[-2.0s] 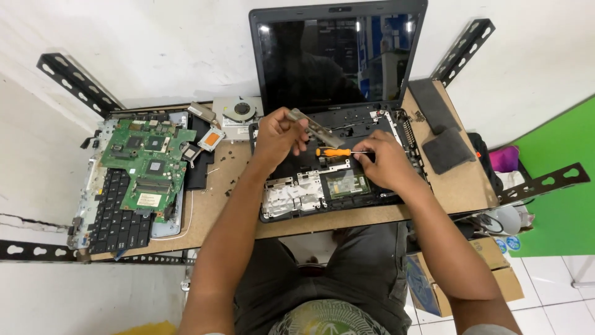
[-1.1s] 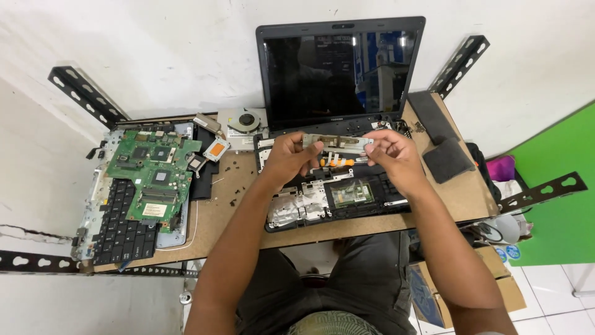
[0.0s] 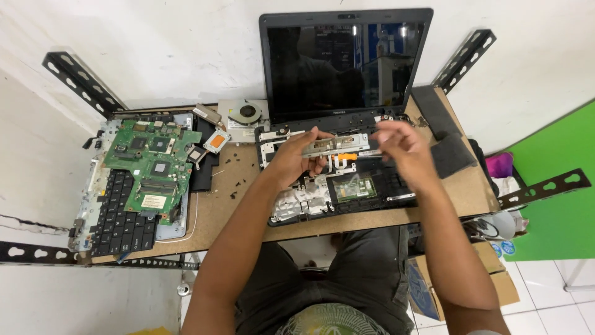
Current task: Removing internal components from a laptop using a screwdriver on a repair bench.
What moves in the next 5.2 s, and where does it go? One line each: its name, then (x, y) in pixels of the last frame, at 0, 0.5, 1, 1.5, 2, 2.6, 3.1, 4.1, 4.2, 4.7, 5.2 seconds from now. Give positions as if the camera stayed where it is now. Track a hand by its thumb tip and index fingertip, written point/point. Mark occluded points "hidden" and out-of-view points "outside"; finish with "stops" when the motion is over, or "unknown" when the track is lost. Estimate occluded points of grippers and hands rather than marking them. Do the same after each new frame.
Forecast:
long silver metal bracket: (337, 145) (337, 152) (340, 163) (336, 149) (320, 130) (312, 127) stops
folded dark gray sandpaper pad: (452, 155) (450, 153) (464, 149) (390, 150) (355, 126) (344, 120) (345, 120) (346, 119) (347, 119) (354, 122) (351, 113)
left hand: (314, 129)/(333, 136) (321, 132)/(336, 147) (328, 141)/(344, 157) (319, 138)/(335, 140) (309, 126)/(321, 132) (300, 123)/(312, 122) (304, 126)/(316, 121) (300, 126)/(314, 119) (299, 126)/(314, 119) (297, 126)/(312, 119) (295, 121)/(312, 118)
right hand: (379, 139)/(380, 123) (437, 162)/(464, 140) (458, 153)/(468, 143) (382, 147)/(385, 146) (351, 124)/(349, 125) (346, 122)/(332, 114) (348, 117)/(338, 119) (346, 107)/(329, 109) (352, 107)/(332, 108) (359, 125)/(350, 124) (359, 110)/(354, 113)

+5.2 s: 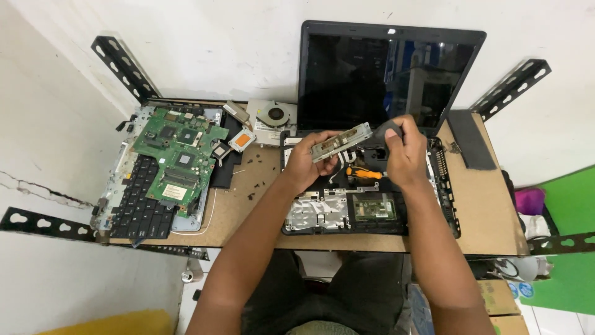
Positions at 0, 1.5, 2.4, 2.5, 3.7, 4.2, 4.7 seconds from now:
long silver metal bracket: (341, 142) (343, 142) (345, 146) (346, 147) (355, 155) (350, 157) (350, 156)
folded dark gray sandpaper pad: (385, 134) (375, 138) (425, 121) (434, 123) (457, 159) stops
left hand: (323, 133)/(341, 130) (332, 136)/(345, 132) (328, 139)/(345, 135) (329, 139)/(348, 139) (342, 153)/(359, 147) (339, 152)/(354, 152) (333, 145)/(349, 150)
right hand: (393, 131)/(386, 132) (375, 135)/(367, 127) (410, 120)/(421, 109) (418, 123)/(428, 112) (450, 156)/(458, 151) stops

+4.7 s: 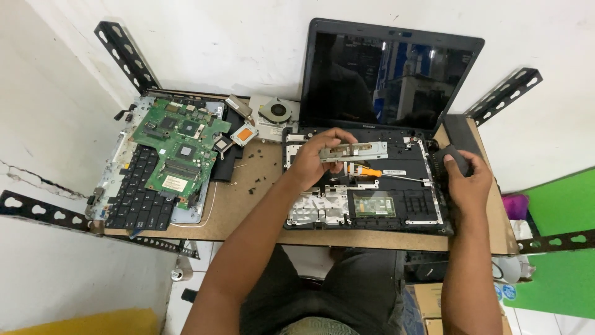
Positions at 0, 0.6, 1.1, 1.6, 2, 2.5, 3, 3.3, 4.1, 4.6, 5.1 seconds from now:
long silver metal bracket: (353, 152) (352, 148) (353, 148) (353, 152) (352, 150) (350, 142) (342, 143) stops
folded dark gray sandpaper pad: (453, 160) (452, 161) (449, 161) (446, 161) (448, 162) (405, 145) (365, 142) (363, 142) (357, 150) (373, 136) (366, 140)
left hand: (337, 140)/(353, 146) (337, 139)/(354, 143) (337, 138)/(354, 143) (338, 140)/(356, 137) (337, 140)/(356, 136) (335, 137)/(351, 130) (332, 134)/(348, 128) stops
right hand: (449, 156)/(454, 154) (447, 156)/(452, 147) (439, 161)/(452, 152) (451, 154)/(451, 145) (436, 164)/(445, 150) (394, 148)/(396, 131) (360, 140)/(350, 131) (361, 138)/(350, 130) (355, 148)/(345, 141) (367, 130)/(375, 116) (356, 135)/(358, 126)

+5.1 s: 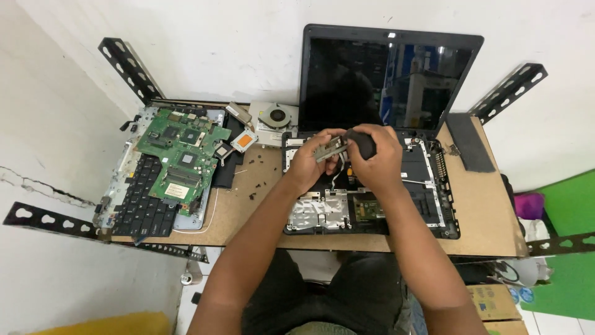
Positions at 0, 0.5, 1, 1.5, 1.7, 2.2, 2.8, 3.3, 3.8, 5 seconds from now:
long silver metal bracket: (338, 146) (338, 142) (335, 138) (336, 137) (340, 138) (336, 131) (340, 139) stops
folded dark gray sandpaper pad: (362, 143) (363, 140) (364, 140) (360, 142) (364, 141) (361, 145) (343, 160) (345, 155) (352, 151) (355, 150)
right hand: (352, 138)/(354, 130) (353, 134)/(360, 120) (361, 131)/(363, 124) (354, 144)/(364, 135) (356, 143)/(368, 135) (356, 140)/(352, 133) (345, 154)/(332, 151) (347, 150)/(337, 149) (355, 144)/(341, 144) (359, 143)/(344, 142)

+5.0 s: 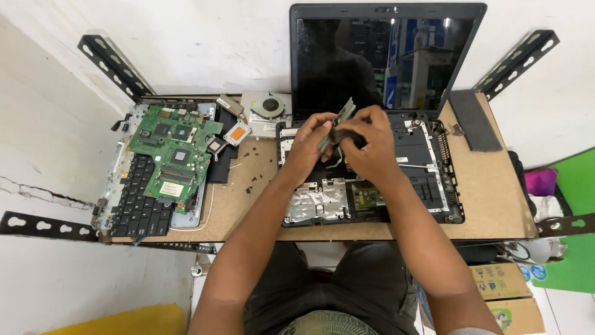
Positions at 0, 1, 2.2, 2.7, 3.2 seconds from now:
long silver metal bracket: (337, 125) (336, 115) (337, 105) (338, 106) (325, 107)
folded dark gray sandpaper pad: (349, 138) (361, 126) (352, 140) (356, 134) (350, 139)
left hand: (327, 124)/(335, 118) (323, 124)/(332, 109) (330, 126)/(328, 101) (331, 129)/(330, 105) (330, 129)/(325, 103)
right hand: (352, 130)/(337, 131) (358, 123)/(352, 112) (351, 139)/(336, 131) (355, 132)/(345, 124) (347, 141)/(344, 140)

